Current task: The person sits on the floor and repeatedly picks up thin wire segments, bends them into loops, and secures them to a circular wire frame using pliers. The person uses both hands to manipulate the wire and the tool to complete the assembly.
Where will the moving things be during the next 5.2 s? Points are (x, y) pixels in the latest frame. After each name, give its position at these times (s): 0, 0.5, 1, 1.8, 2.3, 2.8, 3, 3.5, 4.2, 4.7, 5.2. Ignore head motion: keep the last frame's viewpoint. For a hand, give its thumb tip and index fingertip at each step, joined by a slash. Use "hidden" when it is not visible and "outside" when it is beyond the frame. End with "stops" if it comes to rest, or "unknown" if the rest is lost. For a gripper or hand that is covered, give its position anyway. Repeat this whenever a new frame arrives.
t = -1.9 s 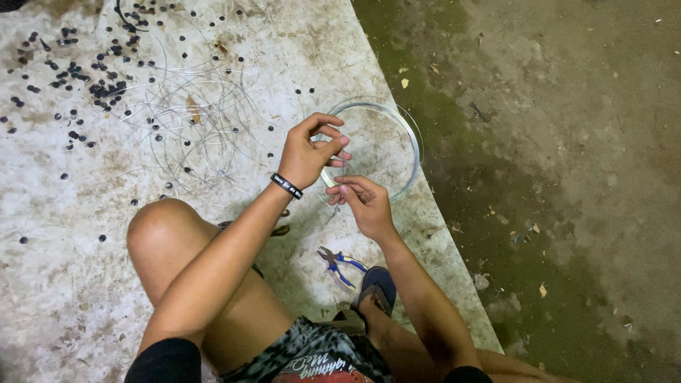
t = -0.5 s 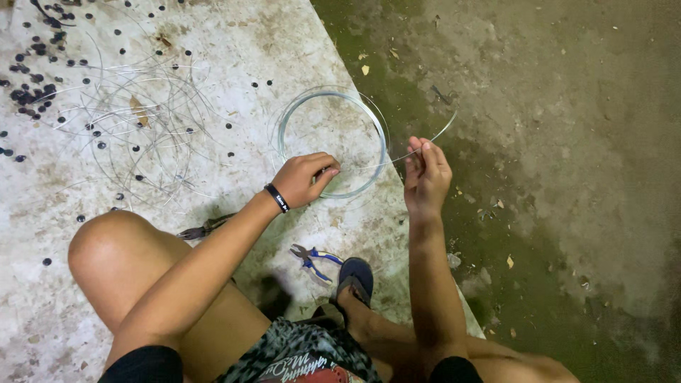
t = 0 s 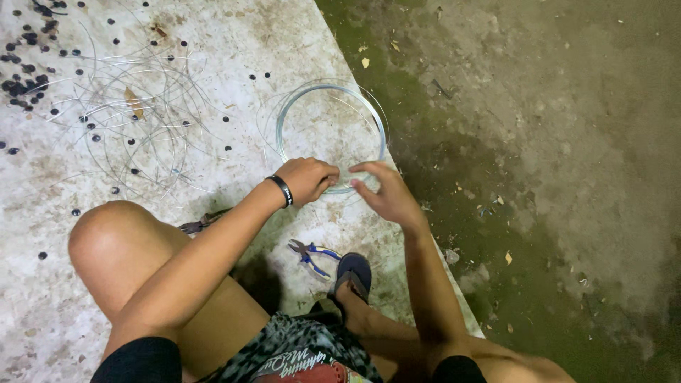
blue-handled pliers: (310, 254) (310, 254) (310, 254) (310, 254) (310, 254) (310, 254) (310, 254) (308, 250) (335, 174) (331, 166) (327, 165)
thin wire segment: (340, 176) (331, 180) (324, 173) (306, 143) (305, 142) (303, 129) (302, 128) (302, 135) (323, 148) (322, 155) (321, 160)
left hand: (330, 182)/(331, 181) (328, 182)/(330, 173) (327, 168)/(325, 161) (306, 136)/(310, 136) (306, 138)/(311, 136) (304, 136)/(306, 136) (301, 135)/(304, 138) (300, 142)/(303, 148) (315, 162)/(316, 164) (317, 165)/(316, 168) (316, 168)/(317, 169)
right hand: (354, 181)/(354, 168) (333, 189)/(333, 187) (331, 178)/(330, 177) (321, 181)/(321, 181) (319, 182)/(319, 182) (302, 191)/(313, 165) (307, 224)/(319, 187) (309, 266)/(314, 240) (345, 198)/(322, 178) (344, 190)/(327, 165) (341, 189)/(322, 165)

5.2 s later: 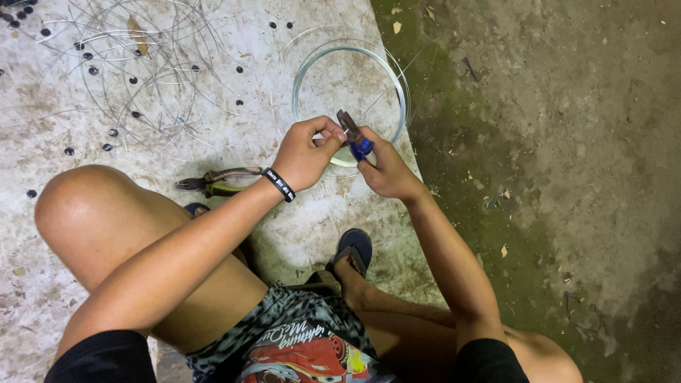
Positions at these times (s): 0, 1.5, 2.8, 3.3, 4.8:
blue-handled pliers: (355, 137) (360, 145) (345, 133) (328, 125) (337, 199)
thin wire segment: (347, 130) (349, 138) (311, 104) (319, 109) (326, 84)
left hand: (341, 138)/(340, 139) (342, 143)/(342, 146) (314, 98)/(324, 100) (317, 100)/(322, 109) (268, 52)/(279, 58)
right hand: (362, 164)/(346, 136) (348, 151)/(354, 150) (342, 144)/(347, 140) (327, 132)/(332, 126) (331, 56)/(322, 57)

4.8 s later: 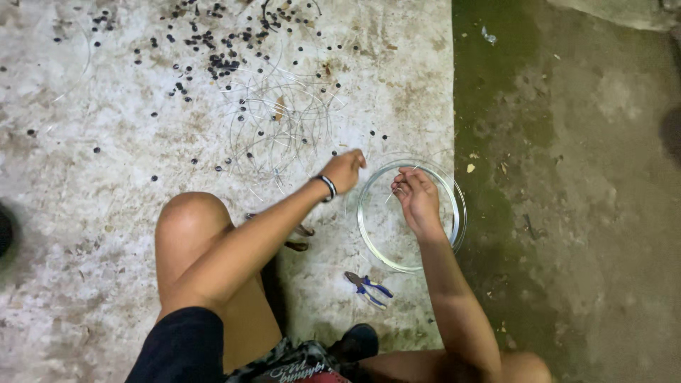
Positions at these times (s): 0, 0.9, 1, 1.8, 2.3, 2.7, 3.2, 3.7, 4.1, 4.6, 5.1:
thin wire segment: (396, 189) (357, 217) (356, 222) (402, 212) (391, 216) (388, 219) (384, 221) stops
left hand: (364, 153)/(369, 160) (373, 150)/(380, 162) (374, 152)/(380, 163) (381, 238)/(387, 235) (382, 224)/(388, 220) (381, 226)/(387, 223) (379, 225)/(385, 224) (377, 221)/(382, 218) (379, 220)/(384, 216) (377, 225)/(384, 219) (373, 228)/(382, 221)
right hand: (409, 172)/(401, 169) (353, 217)/(346, 216) (350, 224)/(344, 222) (410, 202)/(403, 199) (391, 209)/(387, 203) (388, 210)/(380, 207) (392, 220)/(394, 199) (357, 258)/(384, 203) (362, 257)/(384, 203) (373, 251)/(384, 210) (375, 250)/(384, 212)

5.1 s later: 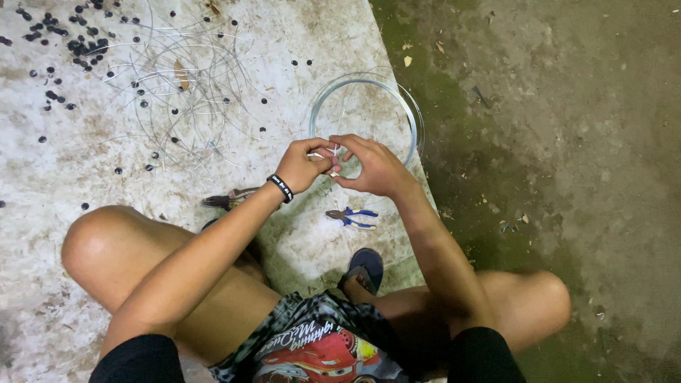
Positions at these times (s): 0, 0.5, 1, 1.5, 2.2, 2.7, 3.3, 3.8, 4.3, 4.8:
thin wire segment: (335, 152) (337, 152) (337, 152) (337, 154) (337, 155) (335, 151) (334, 155) (346, 161) (348, 153) (346, 151)
left hand: (330, 161)/(336, 150) (333, 166)/(338, 148) (332, 166)/(338, 148) (333, 167)/(332, 149) (335, 166)/(336, 161) (334, 164)/(334, 159) (338, 157)/(336, 153) (349, 159)/(349, 159) (348, 156)/(351, 153) (346, 153)/(349, 153)
right hand: (337, 181)/(329, 139) (338, 175)/(330, 138) (335, 176)/(332, 140) (337, 176)/(328, 140) (338, 177)/(328, 140) (343, 174)/(338, 131) (336, 168)/(337, 167) (347, 178)/(345, 180) (343, 181)/(342, 181) (346, 183)/(349, 172)

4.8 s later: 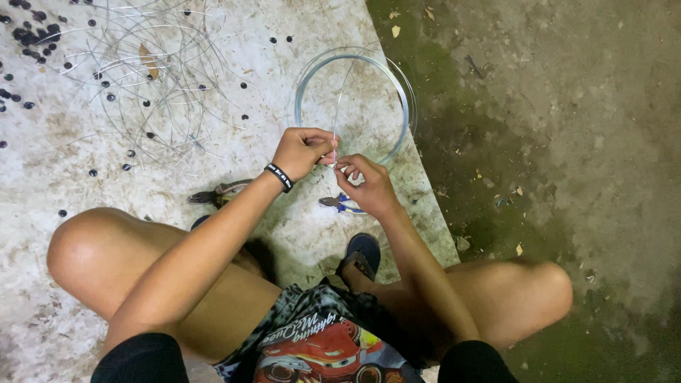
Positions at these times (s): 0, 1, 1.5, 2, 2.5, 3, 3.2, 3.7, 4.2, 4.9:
thin wire segment: (335, 139) (334, 138) (333, 138) (333, 138) (332, 138) (332, 137) (330, 139) (325, 144) (325, 119) (334, 136)
left hand: (336, 141)/(338, 140) (336, 145)/(339, 143) (335, 142)/(337, 140) (336, 142)/(338, 139) (335, 142)/(335, 142) (335, 136)/(337, 137) (334, 128)/(337, 128) (329, 124)/(333, 124) (319, 133)/(324, 132) (309, 157)/(312, 159)
right hand: (338, 173)/(340, 162) (341, 161)/(341, 154) (346, 162)/(335, 164) (340, 167)/(334, 166) (333, 168)/(335, 167) (331, 169)/(331, 167) (329, 173)/(330, 172) (321, 174)/(323, 175) (330, 120)/(330, 111) (347, 130)/(363, 136)

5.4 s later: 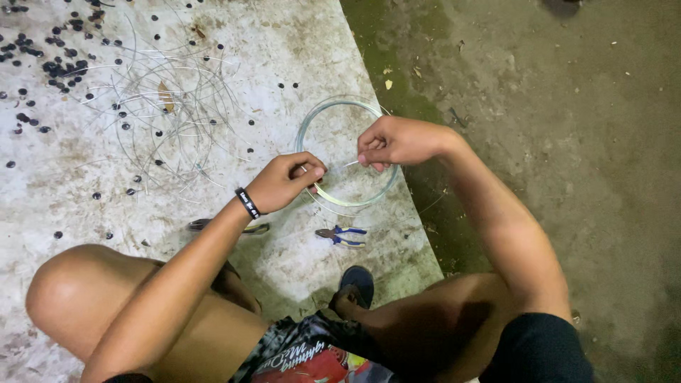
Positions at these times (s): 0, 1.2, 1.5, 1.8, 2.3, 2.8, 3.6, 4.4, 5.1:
thin wire segment: (351, 164) (352, 166) (343, 167) (351, 169) (357, 169) (360, 168) (344, 179) (352, 181) (352, 178)
left hand: (320, 173)/(323, 175) (335, 169)/(334, 172) (338, 171)/(334, 172) (336, 171)/(332, 174) (337, 171)/(333, 174) (333, 170)/(329, 173) (337, 183)/(336, 185) (343, 182)/(339, 183) (347, 181)/(345, 179)
right hand: (361, 162)/(370, 168) (362, 166)/(364, 176) (346, 171)/(351, 181) (363, 171)/(361, 179) (375, 163)/(367, 177) (379, 171)/(376, 178) (349, 183)/(350, 190) (361, 184)/(360, 186) (358, 184)/(357, 184)

